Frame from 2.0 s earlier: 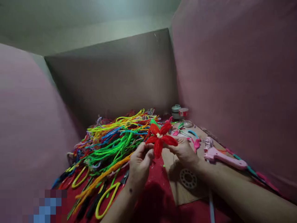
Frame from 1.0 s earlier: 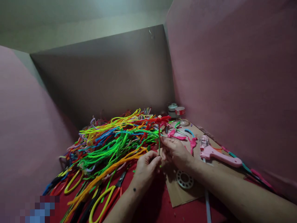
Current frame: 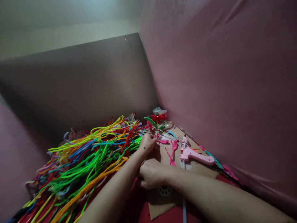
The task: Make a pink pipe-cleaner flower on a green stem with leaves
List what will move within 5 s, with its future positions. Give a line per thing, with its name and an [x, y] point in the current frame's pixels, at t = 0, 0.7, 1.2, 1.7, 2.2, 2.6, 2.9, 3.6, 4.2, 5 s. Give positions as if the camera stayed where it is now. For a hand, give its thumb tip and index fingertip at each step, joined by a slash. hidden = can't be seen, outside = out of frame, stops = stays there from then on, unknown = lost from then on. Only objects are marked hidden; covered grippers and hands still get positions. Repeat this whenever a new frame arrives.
pink pipe-cleaner petal: hidden hidden hidden hidden hidden hidden hidden hidden [146, 146] [126, 160]
green pipe-cleaner leaf: hidden hidden [116, 182] [116, 182] [116, 182] [125, 173] [131, 172] [137, 168] stops
left hand: [159, 139]/[157, 143] [139, 149]/[137, 156] [112, 156]/[114, 159] [123, 170]/[122, 176] [121, 170]/[121, 173] [118, 184]/[123, 185] [129, 183]/[133, 180] [128, 163]/[132, 163] [140, 164]/[141, 156] [133, 161]/[134, 164]
right hand: [140, 183]/[141, 181] [138, 184]/[142, 185] [149, 143]/[145, 144] [159, 135]/[155, 135] [154, 141]/[149, 143] [144, 175]/[139, 181] [145, 166]/[141, 171] [168, 153]/[168, 152] [144, 140]/[152, 140] [150, 131]/[154, 134]

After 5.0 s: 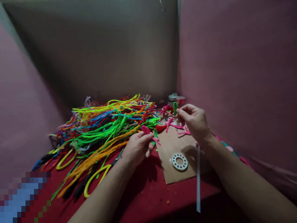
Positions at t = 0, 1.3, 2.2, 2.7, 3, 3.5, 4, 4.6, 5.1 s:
pink hot glue gun: hidden [186, 111] [162, 122] stops
pink pipe-cleaner petal: [148, 132] [141, 126] [137, 126] [138, 128] stops
left hand: [155, 134]/[154, 137] [146, 129]/[145, 131] [140, 129]/[139, 129] [142, 131]/[139, 132] [143, 131]/[139, 133] [143, 131]/[139, 133] [143, 131]/[140, 132] [142, 129]/[141, 133] [142, 129]/[141, 134]
right hand: [177, 109]/[179, 113] [192, 113]/[186, 114] [165, 122]/[162, 132] [165, 122]/[163, 133] [165, 122]/[165, 133] [165, 122]/[165, 134] [163, 123]/[168, 136] [163, 123]/[167, 134] [162, 124]/[166, 134]

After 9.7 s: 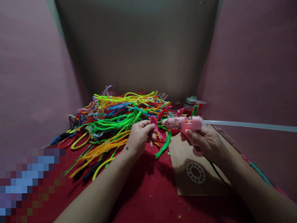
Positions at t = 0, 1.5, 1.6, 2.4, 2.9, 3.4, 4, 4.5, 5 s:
right hand: [186, 130]/[184, 140] [185, 131]/[186, 141] [186, 130]/[186, 140] [186, 132]/[185, 140] [185, 133]/[187, 142] [185, 133]/[189, 144] [185, 133]/[189, 143] [186, 132]/[186, 142] [186, 134]/[190, 145]

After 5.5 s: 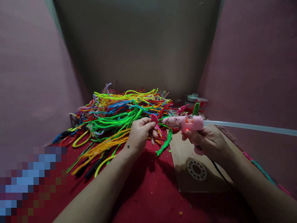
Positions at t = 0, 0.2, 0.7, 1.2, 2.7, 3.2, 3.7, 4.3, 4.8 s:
left hand: [159, 123]/[156, 126] [158, 123]/[156, 125] [159, 123]/[155, 126] [159, 123]/[156, 126] [159, 126]/[159, 129] [160, 126]/[159, 130] [159, 126]/[158, 129] [160, 127]/[159, 131] [160, 127]/[160, 132]

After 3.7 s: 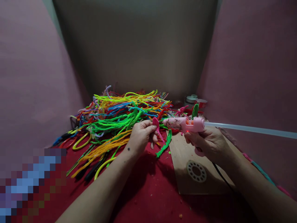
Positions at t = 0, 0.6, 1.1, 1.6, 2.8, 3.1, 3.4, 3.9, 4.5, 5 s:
pink hot glue gun: [187, 127] [189, 126] [189, 126] [188, 126] [188, 127] [188, 127] [188, 127] [188, 127] [211, 127] [230, 153]
left hand: [159, 127]/[158, 131] [159, 128]/[159, 132] [160, 129]/[159, 133] [159, 127]/[157, 131] [158, 127]/[157, 130] [157, 126]/[156, 129] [156, 125]/[155, 129] [156, 124]/[155, 128] stops
right hand: [186, 132]/[188, 142] [187, 131]/[189, 141] [187, 131]/[190, 141] [186, 131]/[189, 141] [187, 132]/[191, 143] [185, 132]/[189, 143] [186, 132]/[185, 139] [185, 133]/[182, 137] [203, 137]/[207, 136] [233, 160]/[230, 154]

